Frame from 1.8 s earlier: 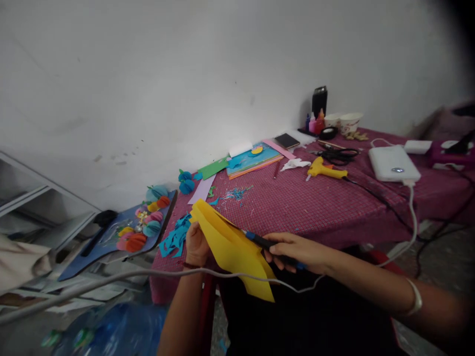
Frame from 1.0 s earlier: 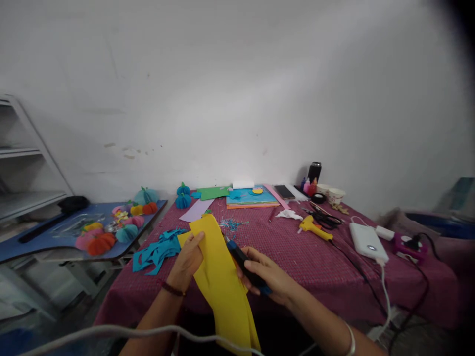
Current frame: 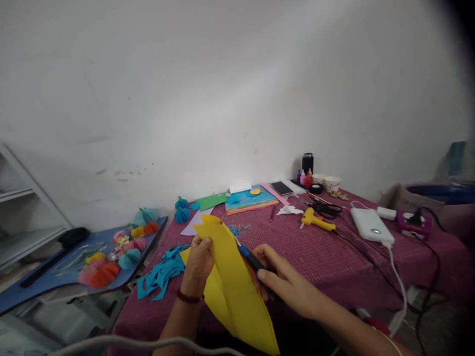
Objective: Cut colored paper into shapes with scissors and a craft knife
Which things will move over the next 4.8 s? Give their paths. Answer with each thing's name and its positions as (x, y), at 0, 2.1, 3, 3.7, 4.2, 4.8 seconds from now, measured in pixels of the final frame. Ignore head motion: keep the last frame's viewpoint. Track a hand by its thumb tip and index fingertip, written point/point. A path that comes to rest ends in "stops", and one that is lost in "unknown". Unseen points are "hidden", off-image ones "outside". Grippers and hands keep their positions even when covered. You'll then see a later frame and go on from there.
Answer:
blue and black craft knife: (252, 261) (269, 274) (269, 271) (273, 273) (272, 272) (280, 266)
right hand: (255, 270)/(255, 270) (267, 274)/(265, 277) (267, 271)/(266, 275) (271, 273)/(270, 279) (270, 271)/(270, 277) (280, 263)/(277, 268)

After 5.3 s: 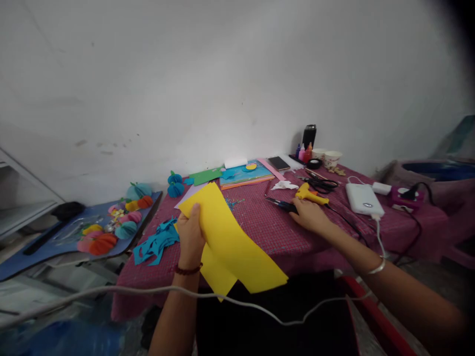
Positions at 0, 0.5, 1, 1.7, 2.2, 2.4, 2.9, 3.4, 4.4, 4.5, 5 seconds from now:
yellow paper strip: (232, 242) (237, 236) (241, 233) (231, 224) (224, 210) (221, 217) (254, 227) (269, 227) (256, 234) (254, 234) (258, 227)
yellow paper strip: hidden hidden hidden hidden (207, 222) (206, 228) (197, 256) (202, 261) stops
left hand: (200, 203)/(201, 202) (227, 231)/(222, 227) (232, 231)/(233, 226) (203, 197)/(205, 197) (196, 174)/(198, 176) (189, 180)/(191, 183) (176, 223)/(173, 223) (249, 219)/(259, 204) (228, 227)/(225, 229) (229, 228)/(227, 229) (228, 225)/(233, 211)
right hand: (291, 212)/(291, 207) (279, 210)/(273, 203) (250, 219)/(249, 215) (245, 225)/(244, 225) (242, 218)/(241, 218) (240, 226)/(239, 226) (264, 224)/(263, 224) (270, 213)/(262, 212) (294, 218)/(291, 216) (293, 224)/(292, 220) (287, 217)/(286, 213)

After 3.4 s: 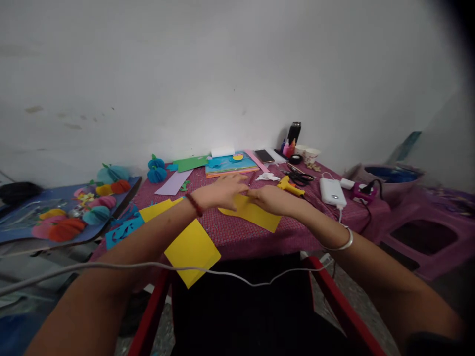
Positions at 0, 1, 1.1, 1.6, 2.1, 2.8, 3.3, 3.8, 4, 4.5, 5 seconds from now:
yellow paper strip: (251, 213) (239, 220) (237, 220) (241, 213) (235, 214) (239, 207) (241, 219) (235, 208) (234, 215) (242, 229) (242, 228)
left hand: (233, 205)/(244, 191) (212, 213)/(209, 215) (213, 214)/(211, 215) (212, 211)/(217, 198) unknown
right hand: (253, 200)/(246, 200) (274, 206)/(272, 204) (273, 211)/(272, 208) (268, 204)/(268, 201) (275, 212)/(269, 201) (275, 202)/(274, 190) (278, 212)/(274, 205) (280, 232)/(263, 219) (272, 223)/(261, 228) (251, 209)/(248, 216) (249, 212)/(253, 220)

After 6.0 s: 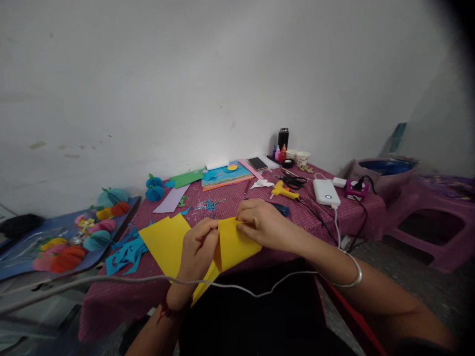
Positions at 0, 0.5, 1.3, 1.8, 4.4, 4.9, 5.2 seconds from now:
blue and black craft knife: (281, 209) (281, 209) (281, 209) (281, 209) (263, 204) (253, 242) (248, 244)
yellow paper strip: (237, 243) (236, 243) (236, 246) (238, 255) hidden hidden hidden
left hand: (216, 229)/(227, 229) (221, 227)/(225, 231) (211, 236)/(210, 242) (232, 240)/(223, 252) unknown
right hand: (241, 223)/(247, 233) (241, 224)/(247, 231) (250, 217)/(255, 226) (234, 237)/(243, 245) (269, 208)/(267, 202) (258, 232)/(251, 242) (253, 235)/(248, 246)

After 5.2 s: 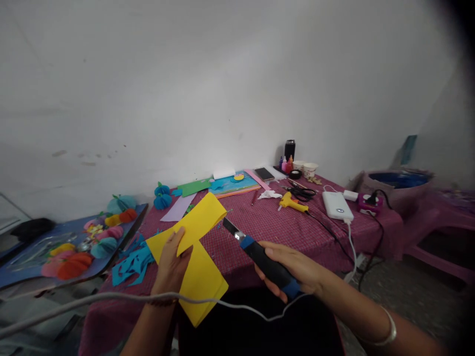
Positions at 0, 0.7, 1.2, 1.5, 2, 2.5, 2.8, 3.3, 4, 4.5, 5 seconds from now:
blue and black craft knife: (263, 260) (265, 260) (265, 260) (276, 284) (283, 296) (283, 294) (284, 293) (286, 284) (287, 277) (287, 271) (292, 284)
yellow paper strip: hidden hidden (206, 226) (229, 241) (237, 248) (243, 245) stops
right hand: (265, 249)/(259, 261) (265, 249)/(260, 261) (266, 247)/(258, 258) (274, 278)/(266, 278) (279, 286)/(271, 287) (279, 287)/(271, 287) (278, 285)/(271, 286) (282, 277)/(276, 279) (282, 270)/(275, 273) (285, 264)/(274, 267) (290, 280)/(278, 276)

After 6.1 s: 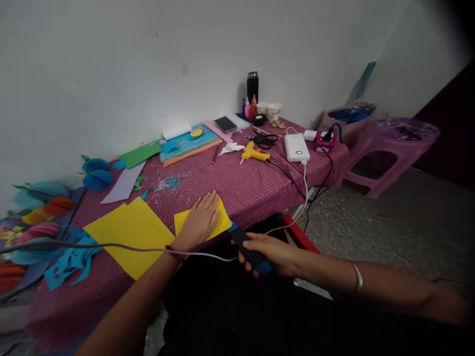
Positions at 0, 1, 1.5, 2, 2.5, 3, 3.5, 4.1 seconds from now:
blue and black craft knife: (248, 247) (247, 235) (242, 229) (240, 217) (240, 175) (239, 183) stops
right hand: (242, 244)/(235, 243) (241, 233)/(239, 231) (236, 227)/(236, 227) (241, 218)/(240, 219) (248, 183)/(243, 173) (227, 229)/(219, 227) (220, 213)/(224, 221) (220, 202)/(221, 206)

